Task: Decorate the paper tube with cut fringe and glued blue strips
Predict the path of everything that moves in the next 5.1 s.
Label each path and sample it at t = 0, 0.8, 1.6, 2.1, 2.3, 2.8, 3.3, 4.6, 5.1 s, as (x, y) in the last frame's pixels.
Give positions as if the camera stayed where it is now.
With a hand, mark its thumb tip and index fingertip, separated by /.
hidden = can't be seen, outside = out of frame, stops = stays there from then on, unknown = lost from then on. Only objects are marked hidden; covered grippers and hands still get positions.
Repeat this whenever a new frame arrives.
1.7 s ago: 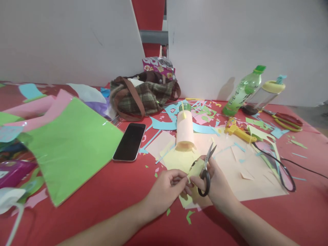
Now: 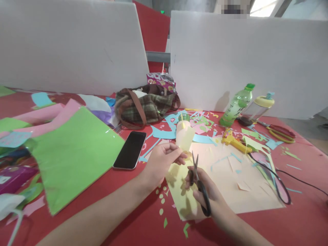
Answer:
black-handled scissors: (197, 180) (198, 175) (197, 174) (195, 176) (192, 180) (187, 186) (190, 183) (211, 173) (213, 173)
small yellow paper piece: (186, 141) (198, 150) (198, 150) (198, 152) (195, 157) (185, 162) (173, 159) (196, 176) (197, 178)
left hand: (183, 150)/(183, 155) (192, 161)/(194, 166) (191, 161)/(193, 167) (186, 162)/(186, 168) (182, 164)/(180, 169) (169, 169)/(169, 172) (166, 170)/(166, 174) (193, 178)/(192, 182) (196, 181)/(194, 185)
right hand: (193, 190)/(189, 171) (195, 180)/(189, 167) (193, 183)/(189, 169) (191, 186)/(187, 172) (190, 191)/(185, 175) (187, 200)/(180, 184) (187, 191)/(183, 180) (197, 178)/(204, 167) (199, 177)/(206, 166)

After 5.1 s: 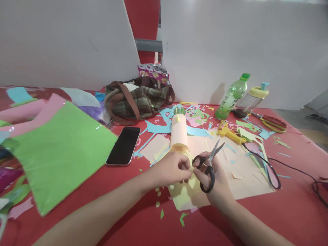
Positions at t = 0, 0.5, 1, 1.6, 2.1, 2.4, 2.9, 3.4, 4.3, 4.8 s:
black-handled scissors: (208, 164) (208, 163) (204, 170) (198, 165) (192, 169) stops
small yellow paper piece: (192, 170) (191, 168) (190, 175) (187, 149) (186, 148) (187, 150) stops
left hand: (191, 173)/(189, 177) (189, 173)/(190, 174) (189, 178)/(185, 181) (184, 149)/(184, 156) (186, 149)/(186, 156) (185, 153)/(187, 159) (187, 154)/(186, 160) (189, 152)/(187, 160) stops
right hand: (194, 169)/(201, 158) (194, 169)/(201, 158) (189, 178)/(194, 163) (193, 169)/(191, 160) (196, 183)/(184, 159) (196, 181)/(185, 157) (199, 175)/(186, 161) stops

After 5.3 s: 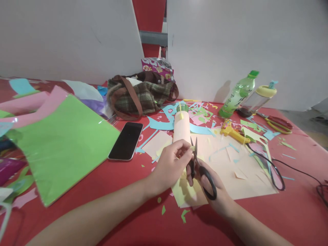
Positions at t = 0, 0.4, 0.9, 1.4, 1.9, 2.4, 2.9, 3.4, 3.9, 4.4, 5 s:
black-handled scissors: (197, 165) (196, 165) (195, 167) (193, 168) (193, 166) (208, 163) (206, 164) (213, 160) (201, 164) (197, 167) (196, 167)
small yellow paper piece: (192, 148) (192, 149) (189, 148) (186, 148) (186, 147) (193, 173) (192, 172) (198, 166) (193, 150) (193, 154) (193, 153)
left hand: (194, 151)/(193, 156) (191, 151)/(192, 156) (189, 151)/(188, 158) (186, 150)/(183, 157) (185, 150)/(182, 157) (186, 175)/(187, 180) (188, 174)/(190, 178) (197, 167)/(194, 175) (191, 152)/(190, 159) (193, 156)/(192, 163) (192, 155)/(192, 163)
right hand: (203, 176)/(189, 159) (203, 176)/(188, 158) (201, 178)/(187, 161) (197, 177)/(185, 163) (195, 175)/(187, 163) (193, 172)/(199, 157) (193, 174)/(198, 159) (198, 167)/(206, 155) (199, 174)/(193, 157) (197, 178)/(188, 161) (198, 177)/(188, 166)

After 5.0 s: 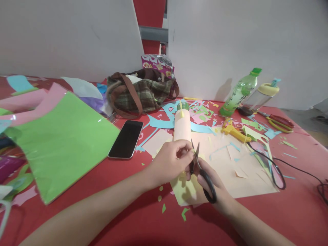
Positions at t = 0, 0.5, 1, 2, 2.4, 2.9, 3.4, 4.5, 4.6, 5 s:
black-handled scissors: (197, 165) (197, 165) (197, 165) (194, 167) (208, 161) (206, 163) (210, 161) (196, 166) stops
small yellow paper piece: (194, 152) (194, 151) (193, 152) (189, 150) (193, 169) (192, 171) (194, 168) (192, 152) stops
left hand: (192, 154)/(193, 161) (193, 154)/(193, 161) (194, 154)/(192, 161) (187, 153)/(184, 160) (189, 171)/(186, 178) (186, 174)/(183, 177) (191, 167)/(186, 175) (188, 155)/(190, 163) stops
right hand: (199, 176)/(189, 165) (197, 176)/(190, 171) (197, 175)/(190, 171) (191, 173)/(186, 165) (196, 169)/(201, 155) (194, 172)/(199, 158) (196, 168)/(202, 156) (195, 178)/(187, 159) (196, 177)/(188, 160) (197, 177)/(188, 161)

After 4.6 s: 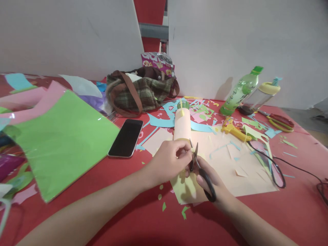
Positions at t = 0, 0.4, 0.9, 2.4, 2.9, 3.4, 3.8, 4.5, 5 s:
small yellow paper piece: (193, 150) (193, 151) (193, 151) (193, 152) (193, 152) (193, 151) (192, 151) (189, 150) (185, 150)
left hand: (189, 154)/(189, 162) (189, 154)/(189, 162) (192, 154)/(191, 162) (190, 155)/(189, 163) (190, 155)/(189, 163) (191, 155)/(189, 163) (190, 154)/(186, 162) (185, 152)/(183, 160) (182, 152)/(178, 159)
right hand: (196, 176)/(188, 158) (197, 176)/(188, 160) (198, 173)/(190, 156) (201, 176)/(196, 159) (198, 176)/(191, 158) (197, 176)/(190, 174) (197, 175)/(192, 176) (194, 175)/(185, 167) (189, 175)/(184, 167)

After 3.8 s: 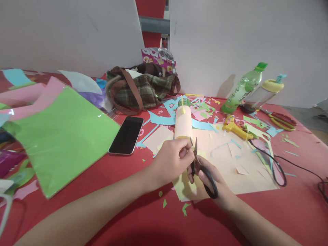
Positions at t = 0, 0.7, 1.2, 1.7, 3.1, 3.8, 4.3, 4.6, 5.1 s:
black-handled scissors: (197, 163) (195, 166) (193, 165) (206, 158) (213, 155) (212, 155) (208, 155) (201, 160) (198, 165)
small yellow paper piece: (193, 148) (190, 148) (186, 147) (193, 167) (199, 160) (196, 162) (197, 157) (190, 140) (192, 147)
left hand: (191, 151)/(188, 159) (186, 150)/(184, 158) (183, 150)/(180, 156) (188, 166)/(184, 173) (198, 163)/(196, 171) (193, 163)/(192, 169) (195, 157)/(192, 165) (189, 142)/(188, 149) (192, 150)/(189, 158)
right hand: (198, 173)/(193, 174) (195, 173)/(186, 165) (190, 172)/(185, 164) (195, 168)/(199, 153) (199, 162)/(206, 149) (198, 162)/(204, 150) (200, 161)/(202, 148) (204, 172)/(194, 158) (200, 175)/(192, 162)

